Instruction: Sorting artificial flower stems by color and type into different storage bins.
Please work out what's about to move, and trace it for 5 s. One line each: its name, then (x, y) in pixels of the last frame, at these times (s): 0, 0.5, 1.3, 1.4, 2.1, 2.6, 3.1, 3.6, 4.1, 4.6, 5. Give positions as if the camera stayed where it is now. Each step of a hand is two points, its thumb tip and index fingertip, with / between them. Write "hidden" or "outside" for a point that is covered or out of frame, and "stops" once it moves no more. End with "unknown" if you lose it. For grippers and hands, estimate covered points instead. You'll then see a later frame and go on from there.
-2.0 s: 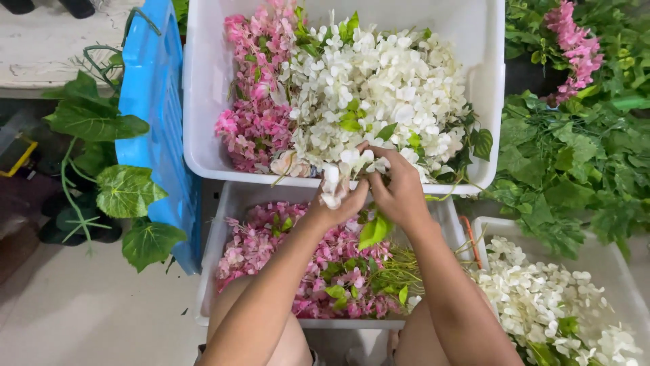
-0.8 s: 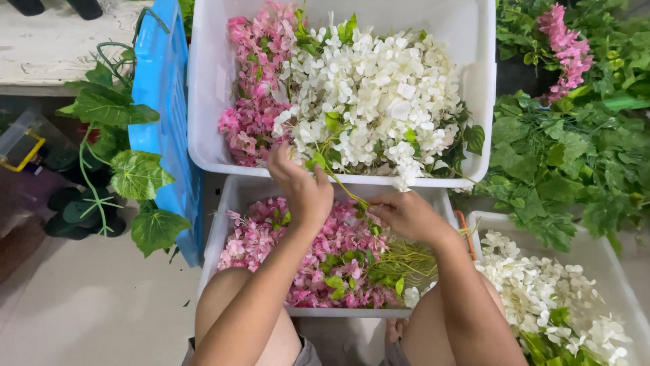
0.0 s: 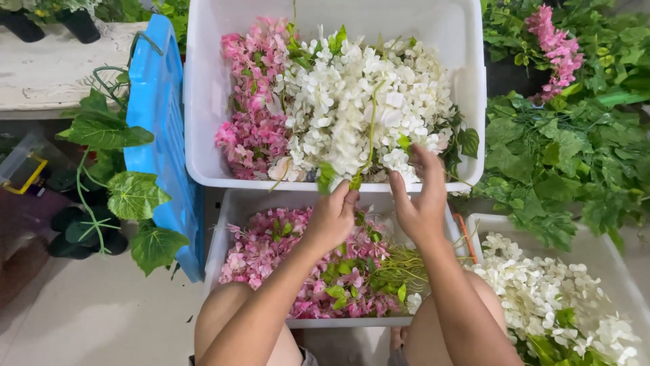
white artificial flower stem with green leaves: (347, 158) (370, 189) (357, 201) (358, 202) (349, 229) (375, 213) (360, 218) (361, 228) (363, 231) (355, 224) (360, 220)
left hand: (355, 194)/(356, 203) (372, 206)/(374, 222) (362, 182)/(364, 172) (363, 183)/(364, 174) (346, 167)/(340, 163) (349, 172)/(355, 190) (350, 172)/(352, 162) (355, 173)/(355, 170) (362, 173)/(360, 162) (330, 158)/(344, 155) (323, 158)/(335, 177)
right hand: (393, 170)/(414, 142) (378, 179)/(393, 164) (355, 211)/(357, 211) (357, 217)/(357, 217) (345, 244)/(347, 264) (374, 191)/(359, 215) (353, 203)/(348, 217) (362, 194)/(353, 214) (362, 190)/(351, 209) (356, 197)/(345, 208) (340, 208)/(338, 215)

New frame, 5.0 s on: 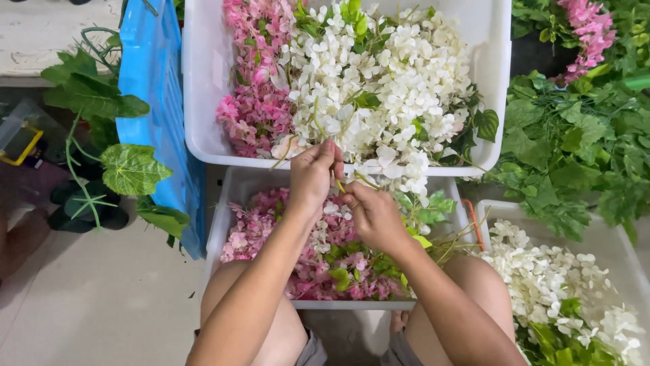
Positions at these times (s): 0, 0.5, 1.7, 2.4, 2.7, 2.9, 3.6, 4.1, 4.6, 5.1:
white artificial flower stem with green leaves: (366, 208) (371, 203) (353, 209) (355, 206) (359, 210) (360, 211) (384, 204) (395, 207) (385, 206) (374, 203)
left hand: (328, 141)/(341, 161) (374, 166)/(372, 152) (352, 152)/(362, 148) (346, 150)/(352, 145) (364, 160)/(370, 161) (359, 150)/(364, 146) (346, 134)/(315, 98) (349, 144)/(312, 96) (333, 143)/(316, 136) (380, 167)/(376, 164)
right hand: (345, 195)/(343, 203) (371, 175)/(359, 189) (356, 202)/(354, 212) (362, 185)/(351, 197) (360, 186)/(352, 198) (362, 185)/(352, 203) (403, 167)/(392, 167) (414, 167)/(404, 168) (390, 172)/(382, 174) (375, 182)/(369, 181)

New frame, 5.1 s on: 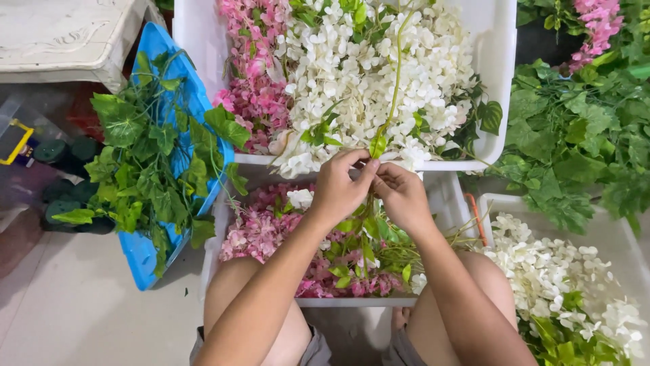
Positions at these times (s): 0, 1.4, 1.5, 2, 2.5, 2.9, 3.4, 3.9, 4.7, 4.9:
left hand: (376, 162)/(372, 159) (372, 163)/(369, 164) (369, 163)/(367, 164) (369, 158)/(364, 154) (369, 165)/(369, 157) (371, 168)/(374, 156) (364, 165)/(371, 148) (362, 161)/(367, 147) (371, 153)/(374, 152) (382, 157)/(387, 158)
right hand: (371, 177)/(365, 176) (374, 178)/(370, 178) (369, 178)/(365, 177) (369, 182)/(367, 182) (376, 180)/(374, 181) (376, 183)/(374, 179) (377, 184)/(369, 177) (380, 179)/(368, 169) (388, 160)/(382, 162) (403, 153)/(394, 153)

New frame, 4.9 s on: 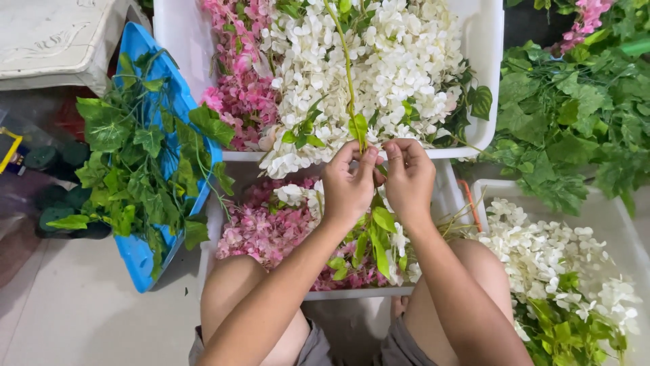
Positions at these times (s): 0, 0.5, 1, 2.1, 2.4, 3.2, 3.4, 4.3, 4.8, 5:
white artificial flower stem with green leaves: (372, 198) (355, 188) (345, 189) (344, 189) (351, 192) (361, 186) (363, 192) (370, 192) (366, 194) (363, 195)
left hand: (374, 151)/(378, 151) (350, 132)/(354, 133) (338, 135)/(342, 139) (351, 147)/(332, 124) (350, 147)/(340, 127) (357, 145)/(348, 133) (375, 153)/(368, 154) (359, 159)/(363, 156) (358, 141)/(355, 171) (345, 134)/(340, 159)
right hand: (395, 145)/(386, 146) (378, 154)/(375, 151) (367, 162)/(361, 161) (379, 167)/(373, 167) (375, 167)/(370, 170) (390, 162)/(389, 156) (366, 172)/(368, 164) (376, 165)/(374, 153) (374, 168)/(367, 164) (371, 171)/(365, 168)

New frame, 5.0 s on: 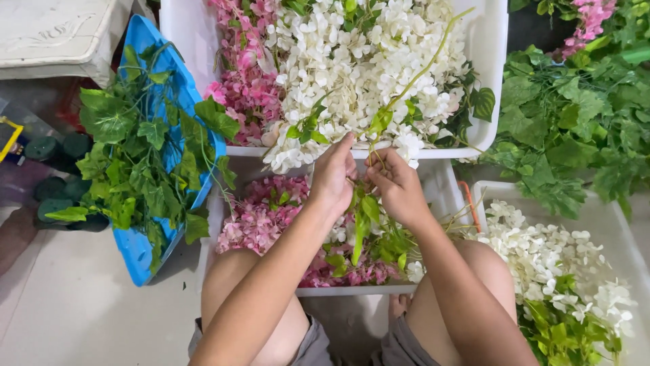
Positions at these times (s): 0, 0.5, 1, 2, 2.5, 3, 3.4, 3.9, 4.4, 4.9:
white artificial flower stem with green leaves: (366, 193) (377, 190) (386, 185) (395, 190) (409, 194) (436, 193) (434, 171) (439, 169) (497, 192) (515, 206)
left hand: (349, 132)/(343, 157) (371, 155)/(381, 152) (381, 165)/(395, 164) (384, 169)/(393, 167) (415, 181)/(418, 192) (458, 223)/(452, 178) (436, 194)/(452, 155) (456, 199)/(479, 166) (532, 239)/(569, 194) (560, 250)/(572, 219)
right hand: (374, 170)/(368, 166) (393, 154)/(388, 148) (410, 148)/(408, 141) (414, 157)/(414, 151) (429, 155)/(423, 157) (499, 153)/(471, 162) (497, 175)/(511, 133) (505, 183)/(505, 179) (606, 226)/(601, 224) (601, 252)/(606, 262)

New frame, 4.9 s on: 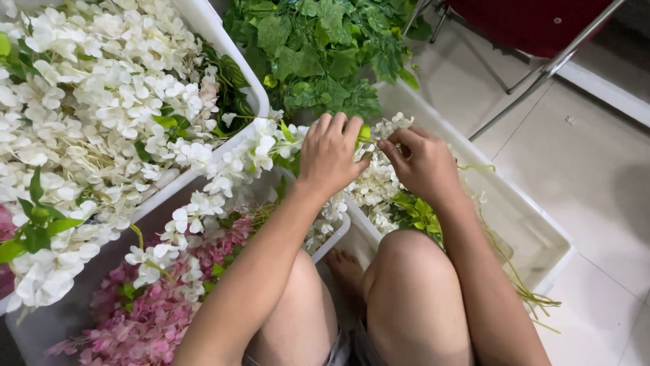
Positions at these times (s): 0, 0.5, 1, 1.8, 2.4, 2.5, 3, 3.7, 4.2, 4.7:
white artificial flower stem with green leaves: (310, 147) (355, 150) (374, 142) (392, 147) (411, 146) (415, 147) (424, 154) (428, 152) (413, 158) (415, 161)
left hand: (366, 157)/(354, 129) (411, 161)/(389, 135) (390, 141)/(390, 121) (393, 140)/(407, 107) (389, 144)/(405, 112) (388, 150)/(390, 118) (391, 135)/(389, 116) (417, 142)/(415, 121) (366, 137)/(359, 124) (415, 171)/(408, 137)
right hand: (383, 144)/(391, 148) (422, 148)/(427, 141) (416, 152)/(448, 143) (436, 159)/(443, 137) (472, 166)/(468, 152) (487, 167)/(476, 152) (468, 184)/(460, 168) (437, 168)/(463, 141) (450, 178)/(448, 160) (420, 179)/(443, 154)

